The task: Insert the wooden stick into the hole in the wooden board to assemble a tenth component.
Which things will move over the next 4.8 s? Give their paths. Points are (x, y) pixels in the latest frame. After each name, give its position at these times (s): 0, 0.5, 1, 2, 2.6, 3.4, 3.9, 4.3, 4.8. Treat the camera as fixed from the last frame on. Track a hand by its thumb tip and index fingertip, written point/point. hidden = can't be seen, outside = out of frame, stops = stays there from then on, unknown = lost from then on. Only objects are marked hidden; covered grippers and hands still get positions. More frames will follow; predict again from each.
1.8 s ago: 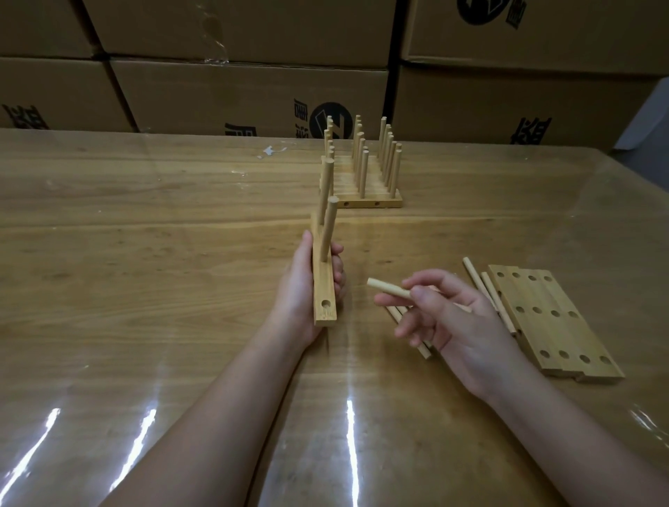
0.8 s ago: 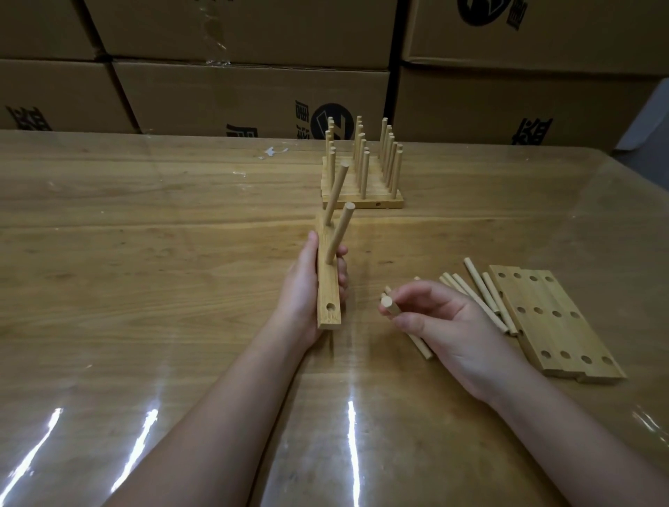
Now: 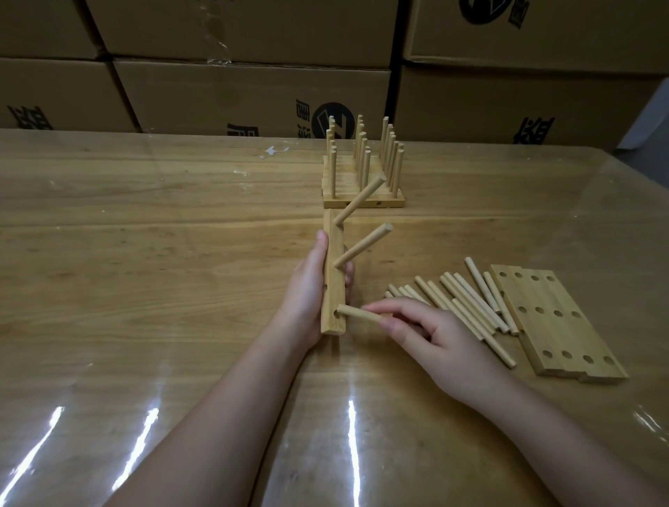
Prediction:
wooden strip with two pegs fitted: (333, 272) (331, 272) (334, 275) (340, 277) (332, 272) (328, 270) (329, 272) (330, 273) (350, 285)
wooden stick: (383, 320) (377, 327) (381, 328) (382, 333) (380, 318) (373, 318) (373, 320) (374, 321) (389, 347)
left hand: (325, 229)/(349, 258) (329, 228)/(353, 259) (333, 231)/(351, 261) (340, 237)/(359, 256) (328, 230)/(350, 257) (326, 229)/(346, 259) (327, 230)/(345, 260) (328, 231)/(346, 259) (361, 240)/(371, 272)
right hand: (380, 321)/(359, 313) (372, 331)/(354, 314) (374, 335)/(362, 322) (372, 337)/(361, 325) (402, 307)/(402, 318) (403, 316)/(410, 337) (403, 314)/(414, 346) (405, 316)/(418, 348) (409, 296)/(394, 280)

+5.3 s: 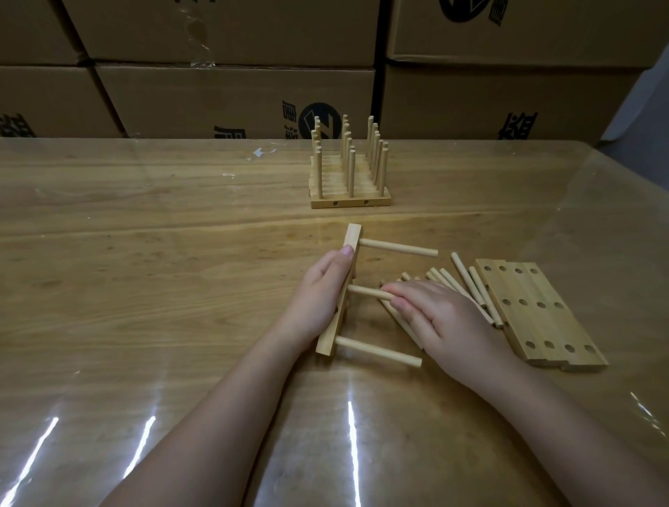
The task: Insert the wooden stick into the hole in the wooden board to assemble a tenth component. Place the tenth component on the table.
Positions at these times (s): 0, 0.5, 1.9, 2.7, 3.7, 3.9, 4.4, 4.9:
wooden strip with two pegs fitted: (340, 289) (340, 289) (348, 305) (348, 262) (355, 245) (355, 232) (352, 209) (353, 208)
wooden stick: (378, 351) (377, 351) (370, 380) (330, 199) (319, 213) (319, 200) (320, 182) (321, 180)
left hand: (350, 245)/(359, 274) (353, 247)/(360, 275) (371, 268)/(381, 243) (330, 245)/(329, 236) (316, 245)/(312, 228) (321, 233)/(313, 223) (324, 210)/(308, 203) (315, 212)/(302, 196)
right hand: (394, 303)/(377, 291) (390, 301)/(374, 287) (413, 278)/(404, 299) (395, 287)/(397, 261) (417, 277)/(409, 270) (416, 277)/(409, 270) (413, 279)/(406, 280) (412, 279)/(405, 279)

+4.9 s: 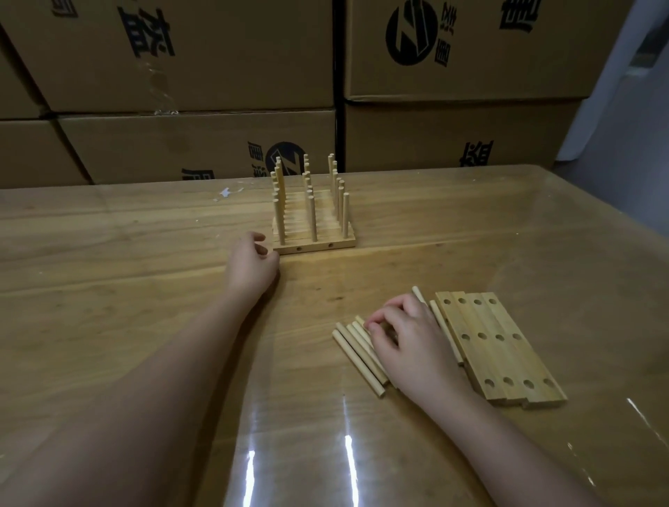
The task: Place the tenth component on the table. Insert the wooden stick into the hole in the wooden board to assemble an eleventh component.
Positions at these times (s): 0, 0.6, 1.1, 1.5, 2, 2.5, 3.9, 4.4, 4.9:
wooden strip with holes: (517, 338) (517, 338) (516, 336) (515, 335) (448, 319) (323, 358) (258, 289) (273, 298) (283, 313)
wooden stick: (359, 363) (359, 363) (359, 363) (359, 363) (359, 363) hidden (344, 366) (383, 324) (355, 303)
left hand: (276, 251)/(263, 235) (305, 329)/(311, 325) (299, 320)/(309, 319) (300, 320)/(310, 320) (299, 313)/(311, 319) (325, 343)/(336, 334) (250, 280)/(267, 273) (264, 288)/(281, 292) (285, 302)/(303, 297)
right hand: (370, 318)/(365, 318) (371, 324)/(364, 318) (475, 305)/(486, 300) (500, 306)/(507, 290) (460, 256)/(469, 225) (332, 320)/(360, 288) (322, 356)/(315, 319) (367, 314)/(363, 306) (366, 313)/(365, 302)

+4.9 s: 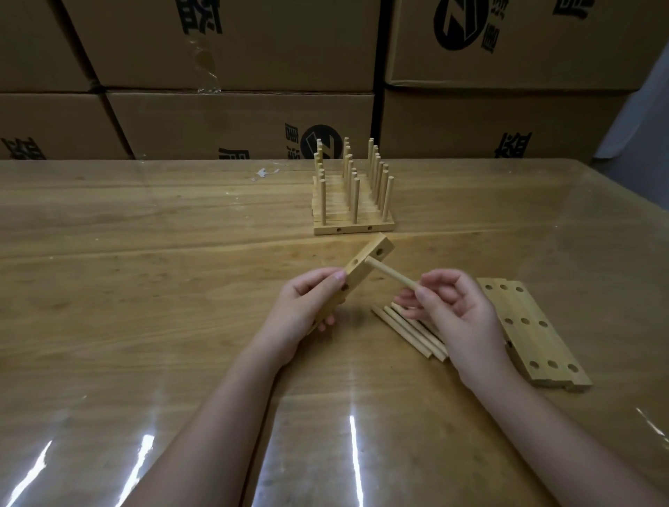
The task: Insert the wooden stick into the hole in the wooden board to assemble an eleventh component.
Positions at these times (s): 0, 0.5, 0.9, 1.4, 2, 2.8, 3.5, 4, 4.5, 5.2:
wooden strip with holes: (348, 282) (347, 282) (349, 283) (351, 283) (356, 288) (353, 285) (348, 282) (313, 262) (290, 261) (334, 271)
wooden stick: (406, 280) (411, 279) (414, 280) (416, 279) (420, 288) (417, 284) (411, 274) (329, 210) (280, 200) (334, 202)
wooden stick: (401, 332) (401, 332) (401, 332) (401, 332) (401, 332) (401, 332) (401, 332) (401, 332) (395, 325) (420, 289)
left hand: (345, 274)/(358, 272) (343, 274)/(358, 274) (347, 277)/(363, 262) (359, 288)/(361, 256) (364, 297)/(368, 259) (360, 292)/(362, 260) (354, 284)/(350, 256) (306, 253)/(323, 261) (280, 252)/(311, 256) (329, 261)/(359, 265)
right hand: (417, 291)/(418, 279) (420, 292)/(408, 281) (422, 290)/(412, 277) (425, 290)/(418, 277) (424, 295)/(416, 283) (421, 289)/(412, 278) (430, 288)/(427, 303) (392, 326)/(402, 323) (387, 327)/(393, 320) (414, 295)/(414, 287)

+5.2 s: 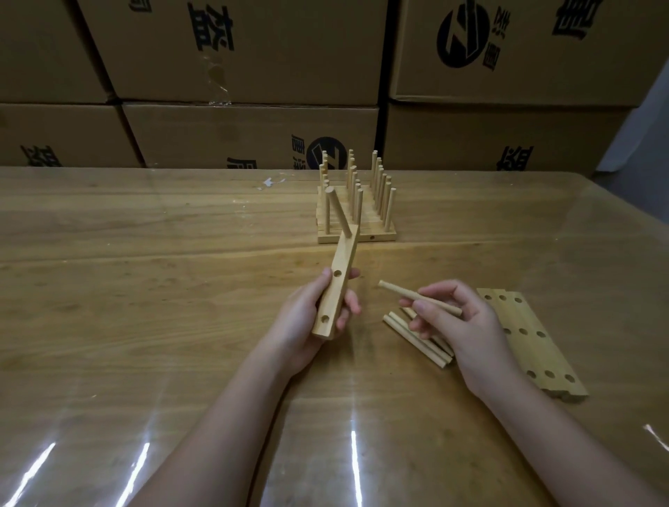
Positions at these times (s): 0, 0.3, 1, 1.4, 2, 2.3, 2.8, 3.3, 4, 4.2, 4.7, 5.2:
wooden strip with holes: (337, 279) (366, 299) (371, 314) (371, 314) (372, 316) (369, 313) (369, 314) (370, 315) (329, 276) (327, 275) (328, 274) (323, 269)
wooden stick: (339, 212) (358, 230) (386, 245) (386, 248) (392, 251) (388, 247) (389, 248) (391, 250) (298, 223) (290, 223) (298, 222) (292, 224)
wooden stick: (420, 298) (413, 299) (418, 297) (419, 297) (419, 299) (412, 293) (411, 293) (412, 294) (332, 235) (326, 235) (332, 252) (329, 255)
wooden stick: (414, 341) (414, 341) (414, 341) (414, 341) (414, 341) (414, 341) (414, 341) (414, 341) (411, 339) (405, 343) (410, 323) (403, 315)
left hand: (333, 269)/(362, 274) (365, 294)/(378, 295) (373, 314)/(382, 293) (374, 317)/(380, 289) (374, 319)/(381, 294) (371, 317)/(380, 295) (373, 313)/(380, 294) (375, 314)/(379, 295) (325, 271)/(334, 269) (323, 271)/(331, 267) (327, 272)/(338, 262) (325, 270)/(336, 254)
right hand: (414, 304)/(414, 296) (413, 300)/(406, 293) (421, 299)/(404, 287) (425, 296)/(407, 287) (415, 305)/(412, 263) (452, 284)/(438, 265) (449, 282)/(436, 269) (447, 284)/(430, 276) (388, 333)/(392, 315) (390, 337)/(378, 311) (397, 319)/(384, 309) (400, 319)/(389, 301)

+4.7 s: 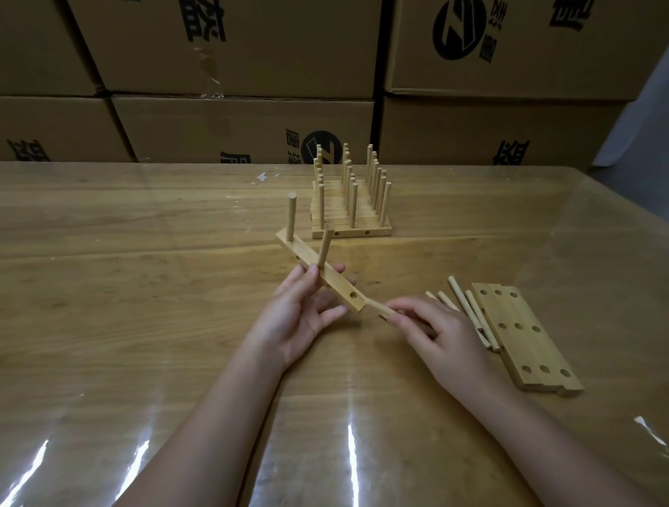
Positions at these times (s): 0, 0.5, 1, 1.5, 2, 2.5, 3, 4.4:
wooden strip with holes: (321, 270) (316, 265) (324, 267) (327, 271) (335, 274) stops
wooden stick: (291, 217) (284, 220) (305, 219) (320, 212) (345, 214) (352, 218) (356, 221) (352, 216)
wooden stick: (325, 248) (322, 251) (340, 258) (354, 252) (372, 259) (377, 262) (380, 265) (374, 260)
wooden stick: (403, 319) (397, 311) (396, 310) (400, 303) (405, 302) (404, 306) (402, 308) (395, 305)
left hand: (320, 268)/(332, 258) (318, 266)/(330, 250) (326, 270)/(335, 250) (330, 272)/(339, 255) (341, 280)/(347, 266) (345, 281)/(350, 269) (347, 282)/(351, 270) (343, 280)/(352, 263)
right hand: (391, 315)/(378, 305) (394, 315)/(384, 297) (393, 315)/(385, 303) (401, 305)/(391, 291) (409, 307)/(394, 295) (406, 313)/(392, 300) (398, 315)/(384, 291) (424, 294)/(410, 291)

